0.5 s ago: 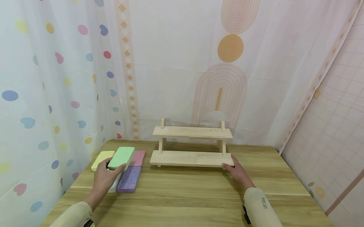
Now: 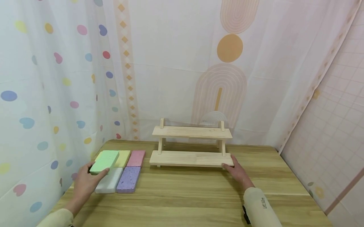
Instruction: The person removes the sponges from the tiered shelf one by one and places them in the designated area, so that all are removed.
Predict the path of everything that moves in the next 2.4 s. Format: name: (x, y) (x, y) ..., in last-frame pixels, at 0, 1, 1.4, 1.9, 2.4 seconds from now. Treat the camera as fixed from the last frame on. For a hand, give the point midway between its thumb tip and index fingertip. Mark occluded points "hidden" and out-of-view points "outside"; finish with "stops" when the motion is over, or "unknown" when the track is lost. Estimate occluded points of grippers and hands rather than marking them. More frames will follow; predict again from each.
green sponge: (105, 161) (88, 175) (88, 178) (88, 179) (89, 182)
left hand: (95, 165) (76, 176) (76, 178) (75, 178) (76, 174)

